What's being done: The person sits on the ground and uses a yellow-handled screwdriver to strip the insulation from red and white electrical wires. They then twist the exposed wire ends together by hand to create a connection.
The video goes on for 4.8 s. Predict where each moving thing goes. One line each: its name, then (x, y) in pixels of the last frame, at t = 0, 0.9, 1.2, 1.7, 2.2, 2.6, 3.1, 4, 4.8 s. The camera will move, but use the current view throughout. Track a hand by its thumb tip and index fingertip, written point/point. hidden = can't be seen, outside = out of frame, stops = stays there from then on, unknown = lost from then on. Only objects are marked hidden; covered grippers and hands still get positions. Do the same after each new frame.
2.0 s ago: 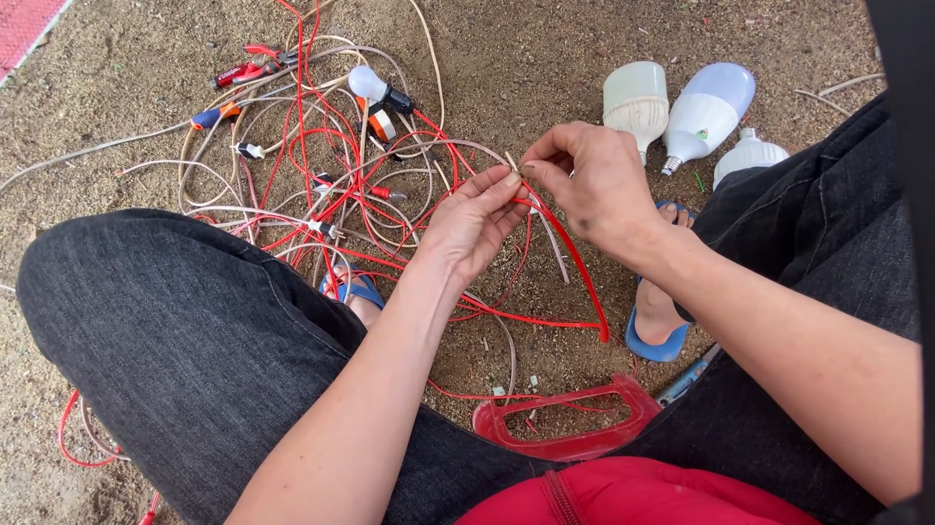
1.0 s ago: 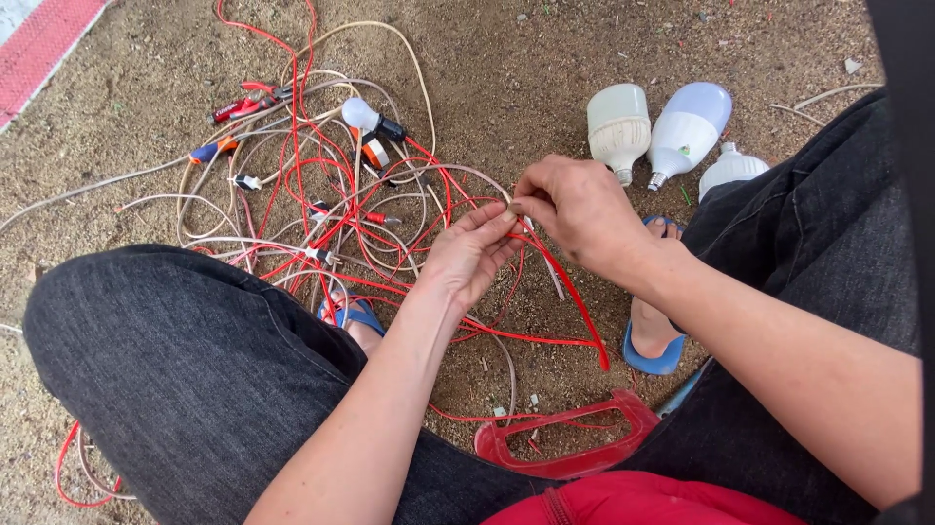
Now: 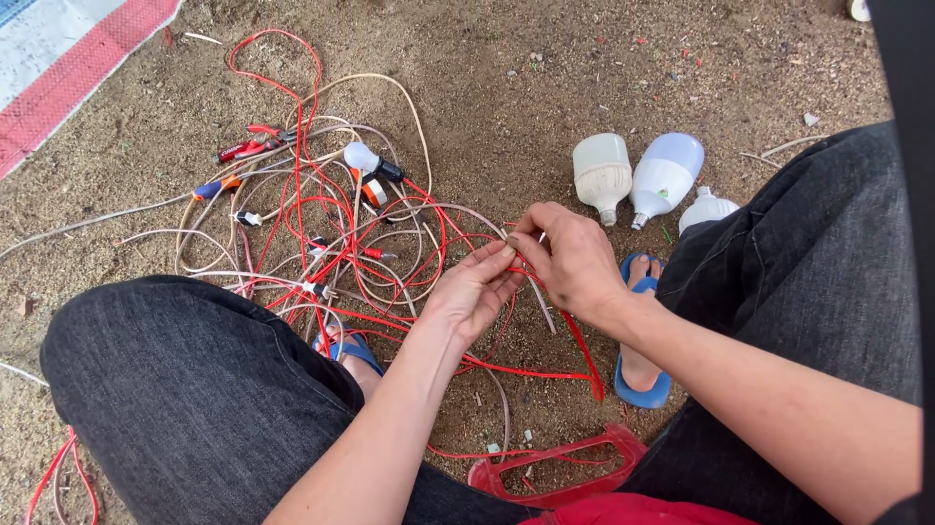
red electrical wire with metal plug pin: (567, 316) (553, 299) (553, 300) (553, 307) (553, 307) (553, 307) (559, 309) (561, 317) (555, 308)
right hand: (519, 240)/(520, 242) (519, 244)/(519, 238) (522, 243)/(518, 244) (524, 249)/(527, 254) (522, 249)/(526, 254) (522, 248)/(525, 254) (523, 249)/(525, 254) (519, 235)/(536, 265) (521, 238)/(537, 250)

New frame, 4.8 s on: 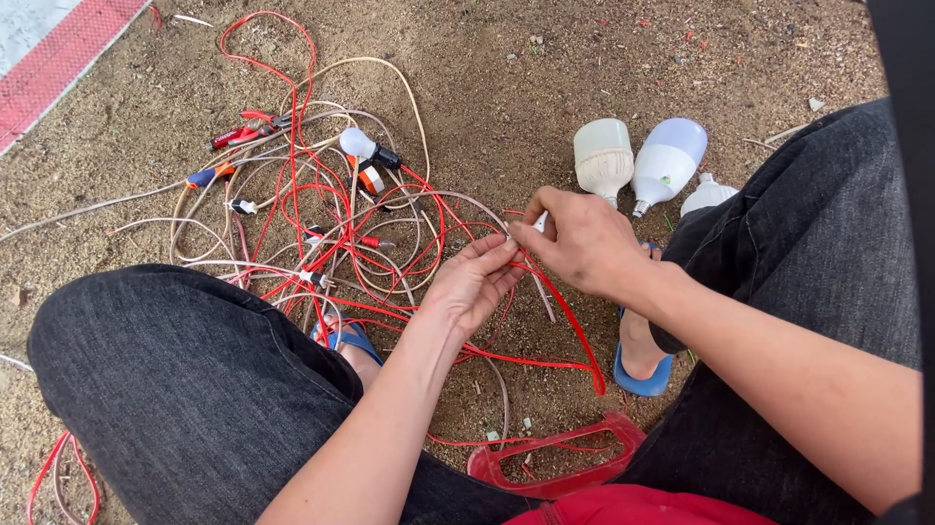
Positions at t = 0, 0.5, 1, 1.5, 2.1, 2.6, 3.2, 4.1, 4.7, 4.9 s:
right hand: (521, 222)/(536, 234) (526, 243)/(521, 239) (524, 237)/(520, 233) stops

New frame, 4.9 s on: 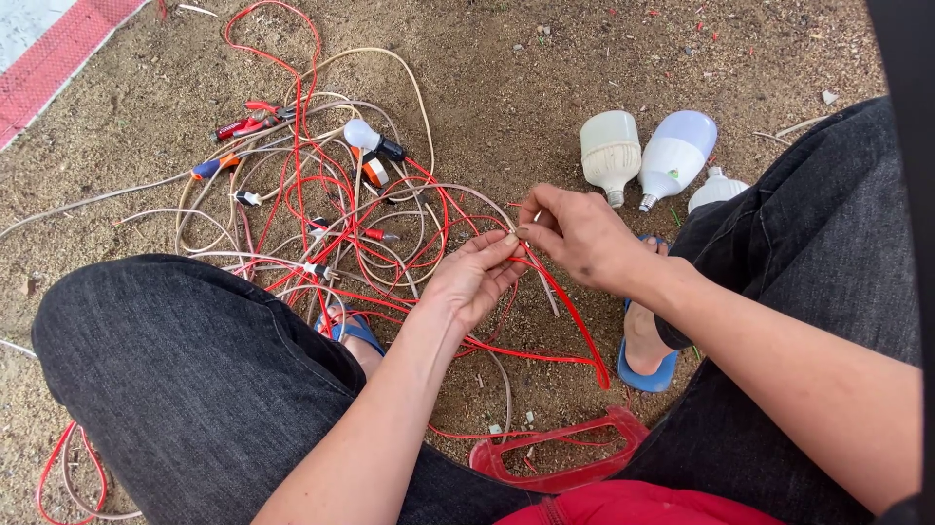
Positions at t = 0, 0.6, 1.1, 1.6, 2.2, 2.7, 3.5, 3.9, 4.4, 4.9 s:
left hand: (509, 241)/(499, 234) (514, 245)/(502, 238) (516, 250)/(503, 242) (510, 244)/(500, 240) (512, 244)/(499, 244) (511, 242)/(493, 242) (513, 237)/(491, 240) (500, 227)/(480, 231) (499, 226)/(480, 230) (505, 224)/(499, 211)
right hand: (531, 228)/(528, 230) (534, 231)/(538, 238) (531, 242)/(530, 241) (525, 231)/(523, 235) (526, 231)/(530, 240) (521, 231)/(527, 235) (530, 232)/(530, 234) (518, 241)/(524, 238) stops

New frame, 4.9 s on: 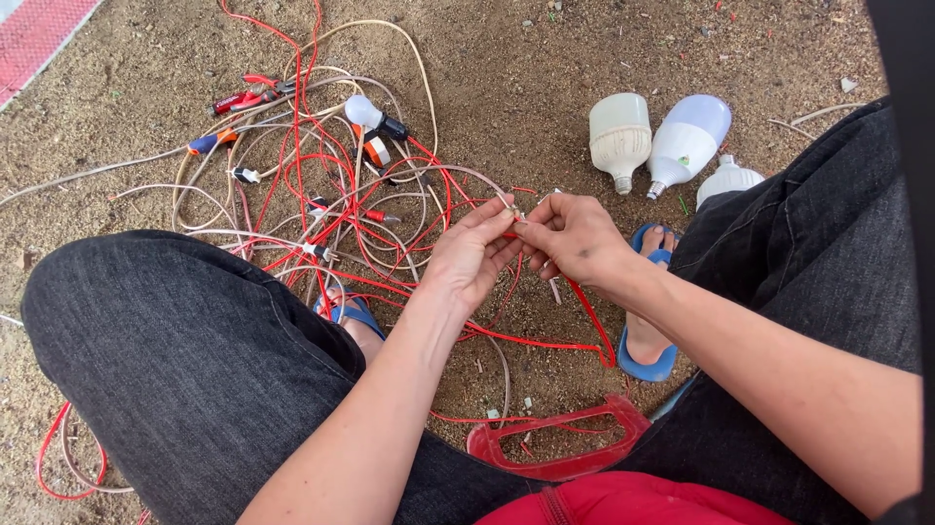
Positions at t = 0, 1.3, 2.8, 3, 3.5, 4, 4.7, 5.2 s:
red electrical wire with metal plug pin: (574, 286) (581, 289) (588, 289) (601, 305) (548, 229) (544, 229) (519, 225) (562, 267)
left hand: (510, 211)/(504, 197) (493, 195)/(492, 191) (496, 207)/(492, 204) (498, 206)/(494, 202) (505, 210)/(499, 203) (506, 212)/(500, 205) (501, 210)/(496, 201) (496, 212)/(489, 199)
right hand: (524, 229)/(529, 232) (521, 227)/(524, 228) (527, 231)/(530, 230) (526, 228)/(528, 228) (527, 221)/(530, 225) (528, 222)/(533, 226) (527, 217)/(524, 214) (556, 184)/(557, 185)

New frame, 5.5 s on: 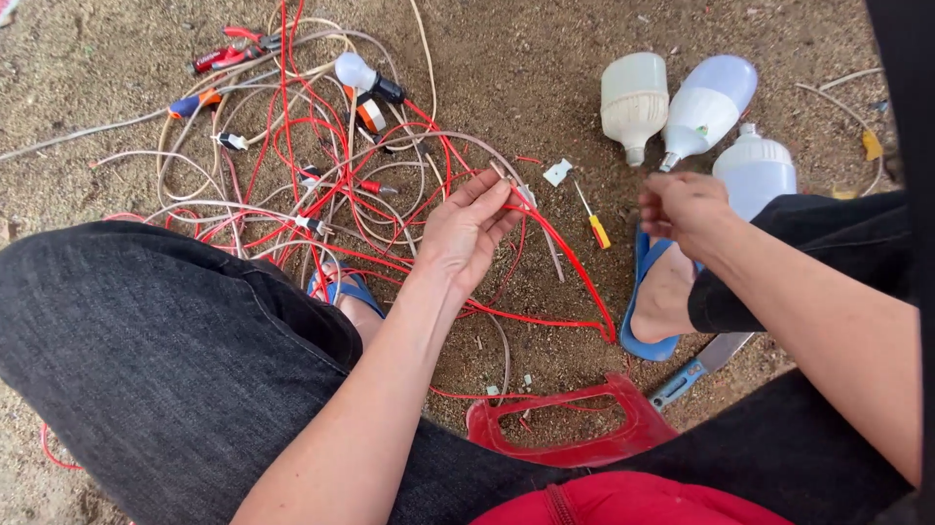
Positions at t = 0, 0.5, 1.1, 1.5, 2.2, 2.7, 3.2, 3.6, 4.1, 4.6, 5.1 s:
red electrical wire with metal plug pin: (565, 249) (541, 248) (526, 236) (538, 241) (539, 267) (531, 285) (534, 290) (532, 288) (532, 294) (531, 304) (532, 312)
yellow and red handled screwdriver: (593, 220) (593, 220) (587, 229) (574, 179) (564, 165) (557, 188) (549, 189) (550, 187) (553, 187) (561, 206) (568, 209)
left hand: (501, 188)/(495, 174) (484, 203)/(482, 192) (476, 200)/(480, 191) (474, 193)/(476, 181) (472, 206)/(466, 190) (464, 222)/(457, 209) (469, 221)/(462, 209) (468, 221)/(463, 208) (473, 223)/(467, 209) (481, 233)/(474, 218) (485, 241)/(479, 225)
right hand: (651, 181)/(649, 185) (602, 246)/(602, 250) (598, 249)/(614, 256) (589, 182)/(606, 184) (625, 153)/(585, 145) (598, 183)/(571, 175) (583, 176)/(566, 171) (584, 170)/(566, 167) (584, 169)/(572, 173) (593, 178)/(589, 217) (586, 211)/(585, 205)

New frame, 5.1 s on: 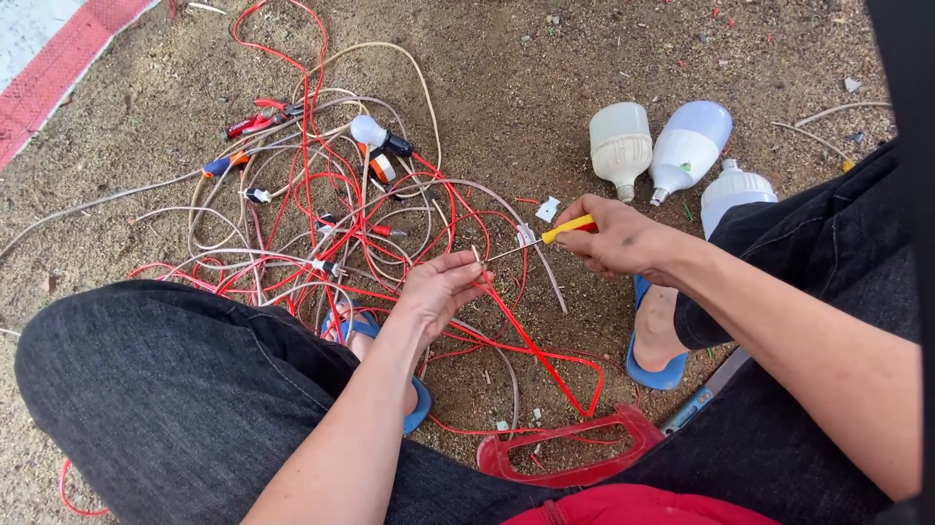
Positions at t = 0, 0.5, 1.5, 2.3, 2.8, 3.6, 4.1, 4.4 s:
right hand: (564, 237)/(566, 232) (561, 232)/(575, 263) (563, 223)/(578, 249) (559, 219)/(576, 248) (559, 234)/(567, 232) (557, 227)/(567, 228) (558, 227)/(569, 230) (561, 227)/(571, 234)

